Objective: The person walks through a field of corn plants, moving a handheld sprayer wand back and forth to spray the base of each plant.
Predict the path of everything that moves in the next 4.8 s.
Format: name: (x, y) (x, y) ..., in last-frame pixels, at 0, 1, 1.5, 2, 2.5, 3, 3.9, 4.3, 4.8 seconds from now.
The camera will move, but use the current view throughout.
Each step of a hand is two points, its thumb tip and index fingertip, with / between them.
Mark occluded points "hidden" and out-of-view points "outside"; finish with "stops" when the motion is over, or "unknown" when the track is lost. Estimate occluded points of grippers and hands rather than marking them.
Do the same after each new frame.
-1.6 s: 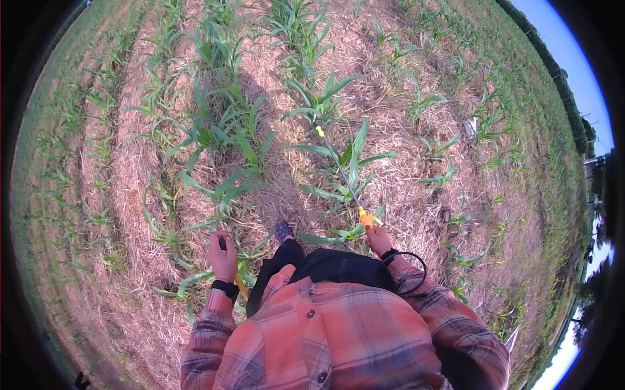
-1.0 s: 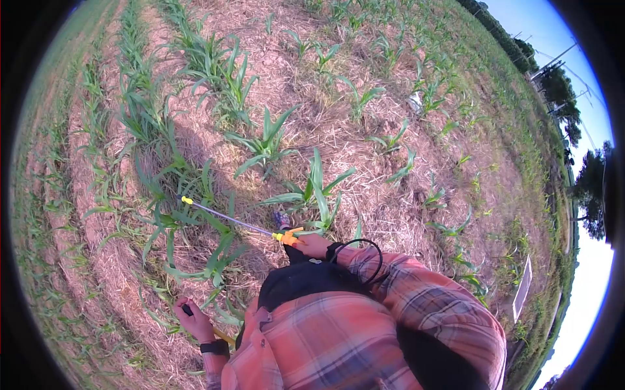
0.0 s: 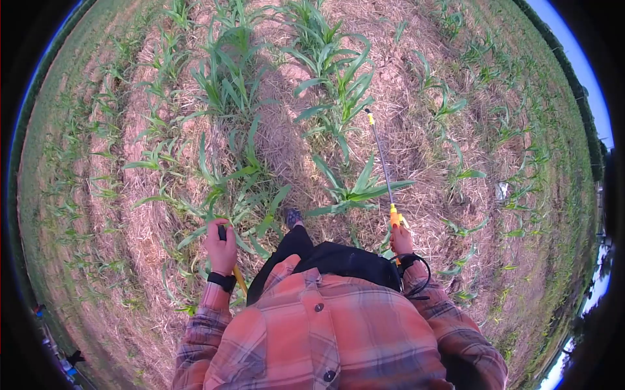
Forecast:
sprayer wand with yellow handle: (387, 177) (290, 103) (350, 50) (340, 29) (270, 18) outside outside outside outside
yellow pump lever with black grip: (235, 270) (192, 166) (205, 88) (202, 58) (195, 32) outside outside outside outside
left hand: (227, 227)/(223, 223) (188, 133)/(185, 131) (206, 64)/(204, 62) (204, 43)/(202, 42) (195, 24)/(194, 23) outside outside outside outside
right hand: (395, 226)/(391, 234) (327, 135)/(333, 144) (362, 79)/(360, 88) (348, 49)/(347, 57) (296, 27)/(299, 33) (307, 6)/(309, 12) outside outside outside

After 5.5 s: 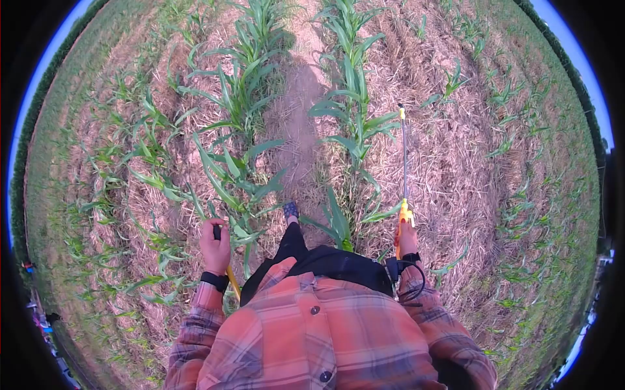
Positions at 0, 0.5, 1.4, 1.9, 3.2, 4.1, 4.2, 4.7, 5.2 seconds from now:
sprayer wand with yellow handle: (405, 175) (305, 128) (359, 60) (357, 44) (351, 3) outside outside outside outside
yellow pump lever with black grip: (228, 270) (196, 199) (226, 85) (235, 50) outside outside outside outside outside
left hand: (224, 227)/(221, 224) (194, 164)/(192, 162) (227, 64)/(224, 61) (237, 38)/(235, 36) outside outside outside outside outside
right hand: (403, 220)/(397, 225) (335, 165)/(338, 175) (370, 85)/(368, 93) (365, 62)/(362, 70) (356, 16)/(354, 21) outside outside outside outside

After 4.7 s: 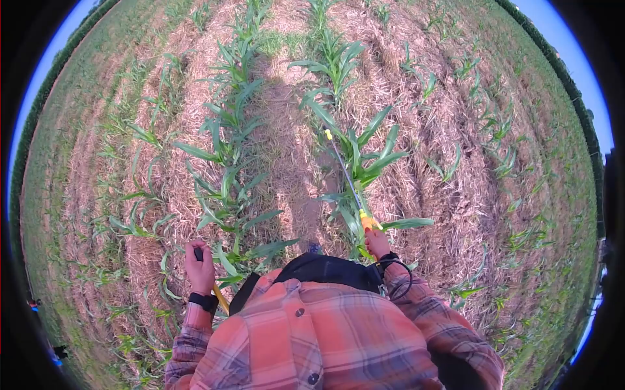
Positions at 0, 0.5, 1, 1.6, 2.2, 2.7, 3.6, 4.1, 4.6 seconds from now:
sprayer wand with yellow handle: (353, 188) (379, 157) (300, 126) (310, 83) (353, 50) (293, 44) (320, 24) (334, 14) (289, 5)
yellow pump lever with black grip: (215, 288) (218, 233) (208, 169) (221, 101) (237, 62) (227, 43) (253, 11) (253, 5) outside
left hand: (206, 248)/(204, 246) (214, 196)/(211, 194) (207, 145)/(204, 143) (218, 85)/(216, 83) (237, 52)/(235, 51) (227, 36)/(226, 35) (252, 7)/(251, 6) (254, 3)/(253, 2) outside
right hand: (365, 230)/(365, 237) (384, 193)/(379, 200) (328, 153)/(333, 162) (331, 103)/(335, 111) (359, 66)/(357, 73) (312, 52)/(315, 57) (331, 32)/(333, 37) (337, 21)/(336, 25) (304, 6)/(307, 10)

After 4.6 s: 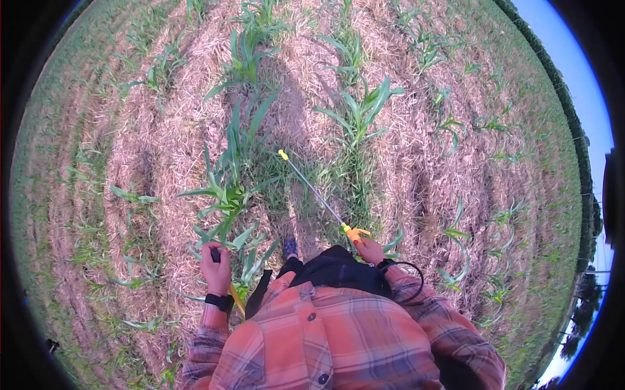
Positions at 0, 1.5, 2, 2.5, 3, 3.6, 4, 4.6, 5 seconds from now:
sprayer wand with yellow handle: (322, 200) (397, 95) (321, 67) (307, 55) (367, 37) (375, 27) (325, 8) outside outside
yellow pump lever with black grip: (230, 288) (269, 97) (248, 67) (250, 47) (287, 4) outside outside outside outside
left hand: (224, 249)/(220, 247) (269, 74)/(266, 71) (246, 51)/(243, 50) (243, 36)/(241, 35) outside outside outside outside outside
right hand: (356, 242)/(359, 249) (401, 122)/(398, 129) (350, 86)/(354, 96) (337, 66)/(344, 75) (375, 51)/(375, 58) (378, 37)/(376, 41) (342, 15)/(346, 21) outside/(343, 4) outside/(362, 1)

